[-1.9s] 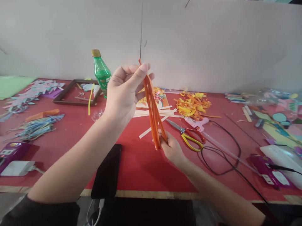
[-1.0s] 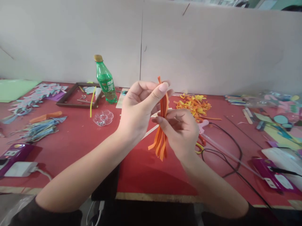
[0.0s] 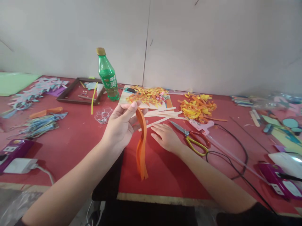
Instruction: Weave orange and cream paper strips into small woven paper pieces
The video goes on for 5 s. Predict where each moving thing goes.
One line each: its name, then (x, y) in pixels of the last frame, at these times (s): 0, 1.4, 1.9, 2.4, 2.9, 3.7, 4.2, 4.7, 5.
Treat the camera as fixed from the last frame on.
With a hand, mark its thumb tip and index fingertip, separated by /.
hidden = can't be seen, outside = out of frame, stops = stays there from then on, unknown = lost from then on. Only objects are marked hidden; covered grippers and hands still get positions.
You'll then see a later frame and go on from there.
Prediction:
bundle of orange paper strips: (143, 137) (153, 140) (164, 138) (163, 126) (149, 128) (149, 134) stops
left hand: (139, 103)/(132, 109) (153, 109)/(147, 101) (153, 115)/(155, 106) (144, 114)/(143, 109) (129, 122)/(129, 120) (121, 130)/(128, 131) stops
right hand: (153, 133)/(150, 127) (152, 123)/(157, 120) (159, 123)/(160, 125) (162, 127)/(160, 127) (168, 133)/(166, 135) (176, 139)/(174, 138) (176, 142)/(175, 140) (177, 141)/(172, 139) (159, 138)/(156, 136)

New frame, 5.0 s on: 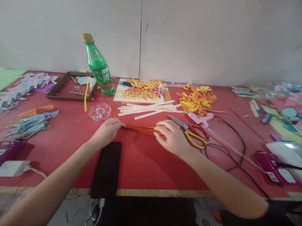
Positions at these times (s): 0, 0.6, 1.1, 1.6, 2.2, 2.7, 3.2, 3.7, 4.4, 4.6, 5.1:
left hand: (117, 127)/(125, 127) (118, 126)/(122, 127) (117, 127)/(119, 127) (119, 126)/(124, 126) (116, 127)/(125, 127) (119, 127)/(125, 123) (134, 128)/(136, 124) (134, 127)/(137, 126) stops
right hand: (157, 133)/(155, 131) (134, 128)/(134, 130) (127, 127)/(127, 128) (149, 129)/(149, 131) (171, 134)/(168, 134) (174, 135)/(167, 131) (175, 135)/(169, 130) (151, 133)/(149, 122) (146, 133)/(143, 127) (148, 130)/(146, 130) (175, 133)/(172, 133)

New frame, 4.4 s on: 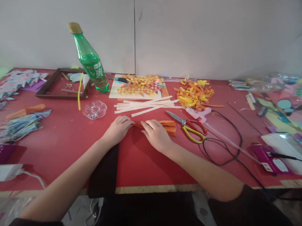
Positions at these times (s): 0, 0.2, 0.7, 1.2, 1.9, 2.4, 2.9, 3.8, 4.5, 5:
bundle of orange paper strips: (140, 125) (140, 126) (143, 126) (142, 127) (131, 126) stops
left hand: (130, 125)/(135, 125) (129, 125)/(134, 126) (130, 124)/(133, 125) (141, 130)/(141, 122) (156, 126)/(155, 127) stops
right hand: (144, 130)/(141, 124) (145, 127)/(143, 127) (173, 129)/(170, 129) (165, 125)/(162, 126) (169, 130)/(170, 124) (166, 132)/(169, 123) (164, 134)/(168, 125) (170, 122)/(167, 123) (167, 127)/(164, 119) (165, 126)/(161, 124)

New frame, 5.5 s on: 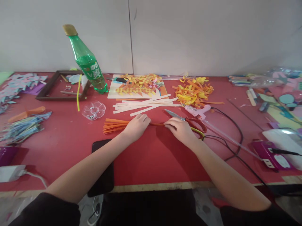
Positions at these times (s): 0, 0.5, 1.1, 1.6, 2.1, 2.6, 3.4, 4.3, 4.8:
bundle of orange paper strips: (137, 125) (139, 124) (140, 125) (141, 125) (142, 128) (141, 129) (144, 129) stops
left hand: (145, 123)/(148, 124) (112, 122)/(115, 123) (111, 125)/(113, 125) (112, 129)/(109, 129) (113, 130)/(112, 129) (118, 128)/(124, 126) (139, 130)/(139, 133) stops
right hand: (166, 124)/(163, 125) (168, 125)/(166, 126) (169, 125)/(166, 125) (174, 124)/(173, 122) (172, 126)/(171, 125) (172, 126)/(168, 126) (152, 131)/(148, 134) (149, 129)/(148, 131) (151, 130)/(154, 128)

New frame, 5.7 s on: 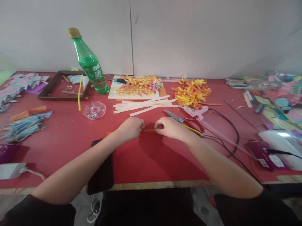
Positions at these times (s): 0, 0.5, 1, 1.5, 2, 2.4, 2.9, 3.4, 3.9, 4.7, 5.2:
bundle of orange paper strips: (147, 130) (150, 127) (157, 133) (161, 137) (158, 140) (156, 126) (160, 125) (160, 116) (151, 114) (153, 87) (151, 85)
left hand: (138, 128)/(142, 129) (148, 121)/(150, 121) (158, 124)/(148, 119) (160, 126)/(150, 121) (156, 126)/(150, 122) (158, 127)/(165, 130) (159, 137)/(166, 136) (152, 133)/(158, 129) (151, 105)/(156, 115) (151, 81)/(155, 100) (147, 81)/(154, 100)
right hand: (158, 130)/(156, 131) (155, 122)/(154, 122) (164, 127)/(162, 126) (165, 124)/(162, 126) (163, 126)/(157, 129) (167, 116)/(159, 118) (173, 112)/(166, 114) (174, 106)/(166, 106) (161, 105)/(152, 108) (162, 87)/(159, 78) (158, 85)/(160, 83)

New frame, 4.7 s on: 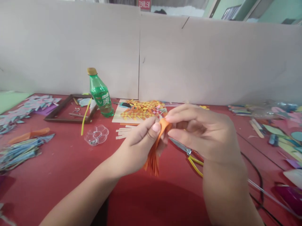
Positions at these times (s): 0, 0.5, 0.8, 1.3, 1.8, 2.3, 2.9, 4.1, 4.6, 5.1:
bundle of orange paper strips: (162, 129) (159, 125) (160, 123) (162, 126) (165, 123) (167, 122) (165, 119) (168, 127) (164, 134) (165, 131)
left hand: (160, 123)/(164, 141) (155, 120)/(162, 138) (161, 127)/(156, 133) (158, 128)/(156, 127) (167, 133)/(160, 134) (166, 129)/(162, 136) (161, 122)/(157, 130) unknown
right hand: (171, 130)/(169, 124) (166, 127)/(169, 126) (167, 124)/(169, 122) (166, 127)/(169, 124) (169, 123)/(173, 121) (171, 118)/(172, 111) (175, 116)/(174, 107) (172, 127)/(178, 122) (165, 133)/(173, 127) (173, 122)/(179, 120)

